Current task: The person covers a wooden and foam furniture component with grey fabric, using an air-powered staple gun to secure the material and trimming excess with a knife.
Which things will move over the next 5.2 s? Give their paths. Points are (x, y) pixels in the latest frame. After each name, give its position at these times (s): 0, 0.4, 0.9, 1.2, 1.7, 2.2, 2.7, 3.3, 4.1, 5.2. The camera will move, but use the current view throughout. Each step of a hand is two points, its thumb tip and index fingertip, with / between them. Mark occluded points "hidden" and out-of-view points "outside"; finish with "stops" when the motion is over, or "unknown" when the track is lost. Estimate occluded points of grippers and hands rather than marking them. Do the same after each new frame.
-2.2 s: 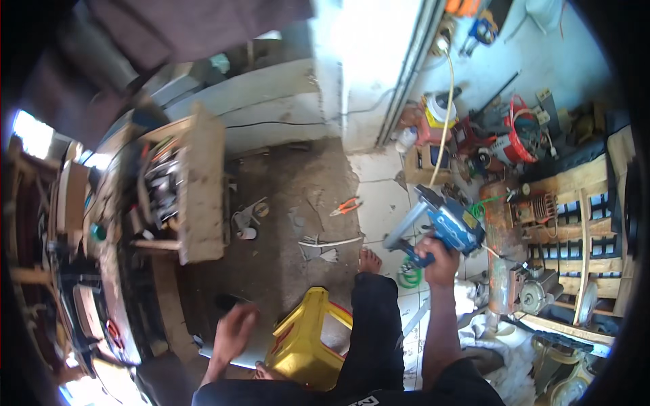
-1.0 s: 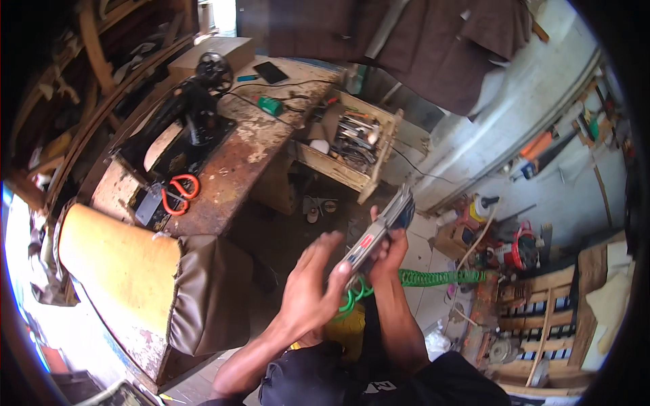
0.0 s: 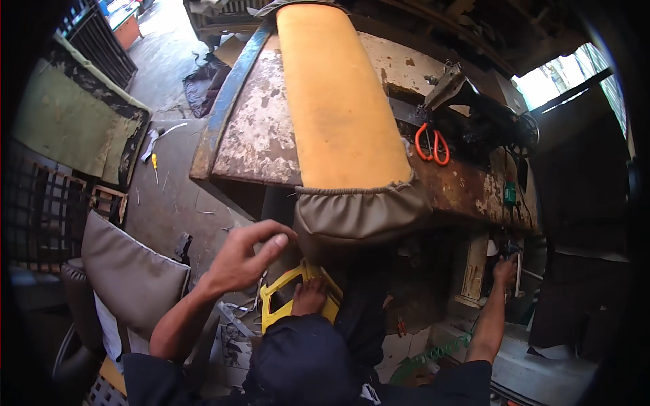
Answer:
blue pneumatic staple gun: (510, 256) (510, 270) stops
grey gathered vinyl cover: (361, 215) (361, 215) (347, 213) (348, 218) (355, 230) (361, 300) (345, 287) (333, 258) (346, 254) (368, 228)
left hand: (284, 239)/(291, 237) (273, 191)/(290, 189) (289, 214)/(294, 197) (287, 224)/(295, 205) (318, 267)/(322, 225) (330, 332)/(338, 318) (318, 301)/(320, 283) (303, 252)/(310, 233) (310, 222)/(324, 208) (334, 213)/(344, 203)
right hand: (502, 258)/(518, 253) (443, 216)/(439, 201) (402, 209)/(413, 186) (405, 209)/(414, 189) (412, 215)/(427, 168) (408, 282)/(399, 270) (406, 295)/(394, 284) (366, 293)/(364, 269) (387, 278)/(391, 258) (418, 215)/(406, 208)

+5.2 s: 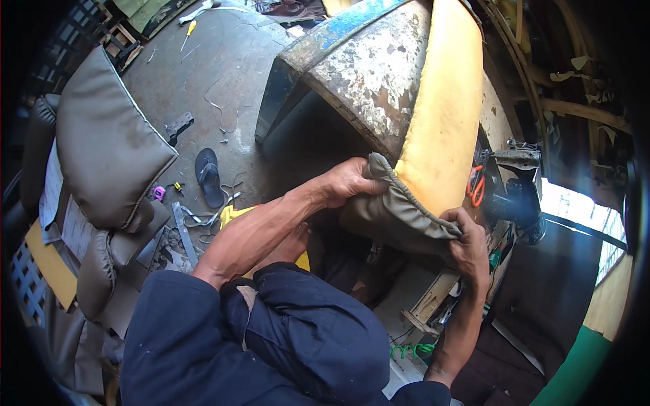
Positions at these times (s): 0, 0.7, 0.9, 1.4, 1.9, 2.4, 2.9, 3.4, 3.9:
wooden panel padded with yellow foam: (445, 112) (445, 112) (445, 112) (445, 112) (442, 116) (399, 78) (400, 71) (409, 73) (439, 53)
grey gathered vinyl cover: (401, 218) (398, 213) (401, 213) (401, 220) (402, 215) (333, 169) (332, 160) (331, 175) (378, 163)
left hand: (387, 189)/(395, 184) (382, 176)/(344, 157) (377, 177)/(349, 169) (378, 194)/(375, 183) (374, 212)/(379, 175) (286, 122)/(291, 86) (274, 100)/(293, 96) (274, 113)/(302, 96) (282, 86)/(340, 79)
right hand: (448, 234)/(444, 223) (445, 229)/(440, 216) (445, 228)/(440, 215) (445, 229)/(440, 217) (433, 237)/(434, 225) (382, 209)/(383, 204) (391, 184)/(388, 176) (398, 178)/(394, 166) (465, 164)/(460, 141)

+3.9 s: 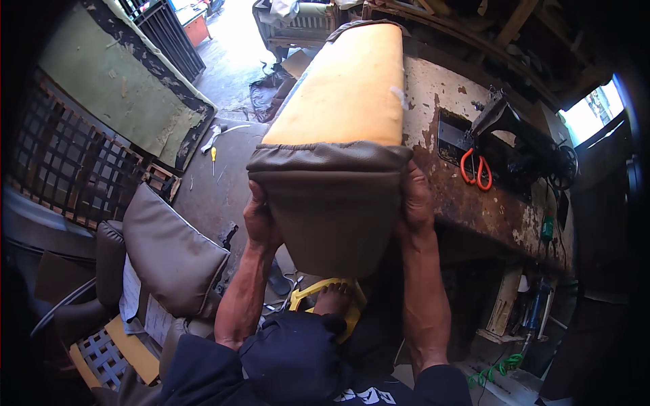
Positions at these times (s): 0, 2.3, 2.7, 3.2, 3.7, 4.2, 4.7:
wooden panel padded with yellow foam: (347, 91) (357, 99) (371, 105) (372, 100) (368, 105) (410, 133) (416, 143)
grey gathered vinyl cover: (330, 203) (351, 209) (367, 216) (359, 209) (354, 264) (412, 271) (430, 293)
left hand: (249, 184)/(287, 160) (290, 209)/(293, 170) (323, 222)/(326, 182) (315, 216)/(320, 185) (305, 266)/(311, 237) (399, 310)/(410, 268) (394, 310)/(407, 275)
right hand: (400, 160)/(387, 147) (438, 189)/(403, 181) (410, 197)/(402, 194) (408, 200)/(400, 194) (396, 231)/(388, 217) (392, 249)/(382, 225) (463, 257)/(453, 240)

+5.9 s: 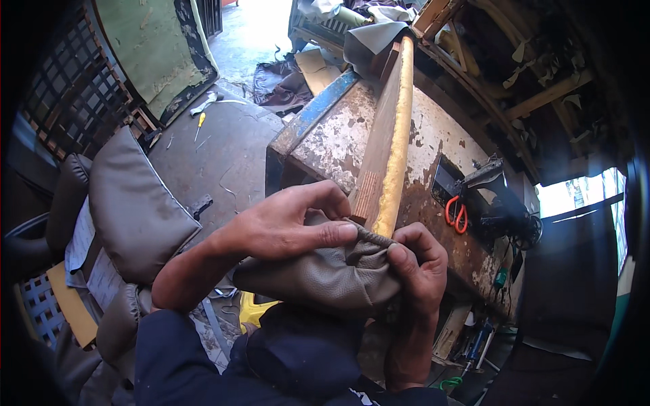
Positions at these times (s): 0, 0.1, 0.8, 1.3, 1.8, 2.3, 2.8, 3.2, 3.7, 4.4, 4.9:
blue pneumatic staple gun: (477, 343) (477, 343) (477, 343) (477, 343) (477, 343) (486, 332) (493, 336) (447, 297) (433, 287) (445, 306) (437, 285)
wooden panel padded with yellow foam: (388, 137) (387, 137) (384, 140) (384, 140) (406, 172) (402, 182) (400, 187) (399, 186) (404, 185) (405, 194) (399, 192)
grey gathered vinyl cover: (330, 272) (330, 271) (331, 271) (343, 291) (385, 306) (388, 301) (391, 305) (390, 303) (408, 313) (380, 315) (376, 320)
left hand: (351, 231)/(345, 221) (352, 244)/(346, 231) (340, 223)/(334, 231) (375, 254)/(350, 249) (409, 266)/(410, 228) (387, 272)/(397, 240) (389, 272)/(400, 241) (387, 270)/(401, 240) (388, 267)/(404, 246) (382, 292)/(395, 294) (363, 291)/(386, 293)
right hand: (389, 248)/(390, 248) (389, 249)/(392, 249) (401, 248)/(391, 248) (415, 255)/(401, 253) (399, 274)/(395, 263) (478, 332)/(490, 333) (484, 339)/(491, 340) (438, 320)/(443, 295) (427, 313)/(427, 290) (438, 340)/(437, 318) (435, 315)/(424, 293)

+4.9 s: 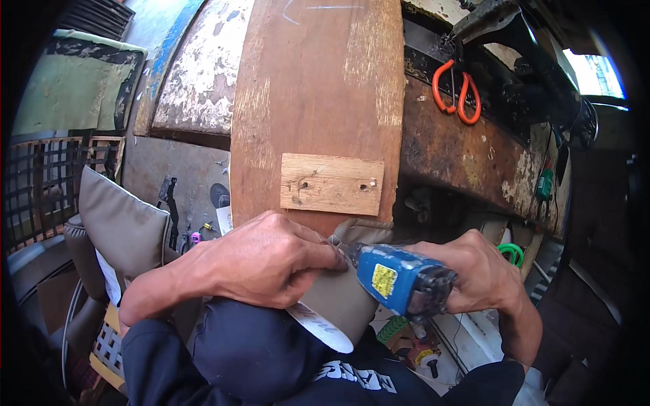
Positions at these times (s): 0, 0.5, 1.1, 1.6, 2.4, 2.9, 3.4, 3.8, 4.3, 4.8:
blue pneumatic staple gun: (398, 279) (456, 263) (515, 249) (520, 291) stops
wooden panel padded with yellow foam: (320, 86) (317, 83) (304, 55) (321, 50) (379, 70) (410, 92) (404, 108) (304, 130) (337, 85) (337, 85)
grey gathered vinyl cover: (340, 294) (349, 280) (367, 248) (366, 244) (389, 345) (380, 341) (374, 338) (334, 299) (344, 228) (370, 294)
left hand: (294, 272)/(337, 265) (289, 268)/(328, 262) (355, 211)/(389, 164) (365, 211)/(391, 183) (186, 52)/(190, 29) unknown
right hand: (425, 292)/(403, 259) (460, 280)/(466, 250) (505, 246)/(521, 242) (357, 205)/(349, 199) (385, 216)/(356, 230) (397, 235)/(374, 244) (381, 230)/(351, 215) (353, 181)/(387, 117) (385, 175)/(426, 109) (380, 312)/(407, 271)

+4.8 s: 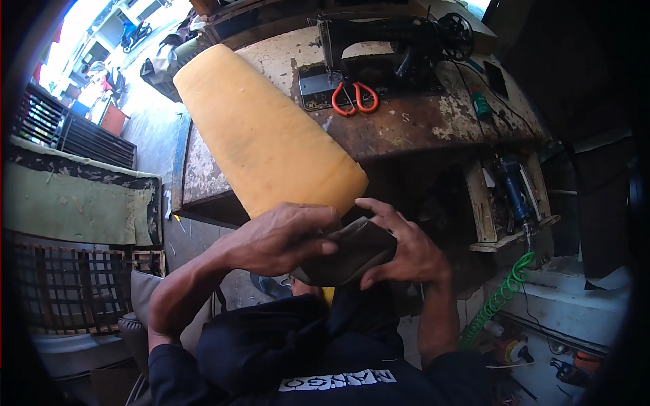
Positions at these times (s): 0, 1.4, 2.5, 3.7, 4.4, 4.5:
grey gathered vinyl cover: (347, 254) (341, 200) (374, 205) (378, 210) (344, 206) (344, 205)
left hand: (334, 250)/(325, 234) (377, 142)/(368, 134) (303, 250)/(310, 233) (294, 232)/(293, 226) (369, 181)/(348, 173) (371, 177)/(351, 168)
right hand: (357, 261)/(365, 222) (393, 161)/(388, 161) (414, 176)/(410, 164) (423, 193)/(418, 184) (400, 158)/(393, 151) (400, 157)/(395, 150)

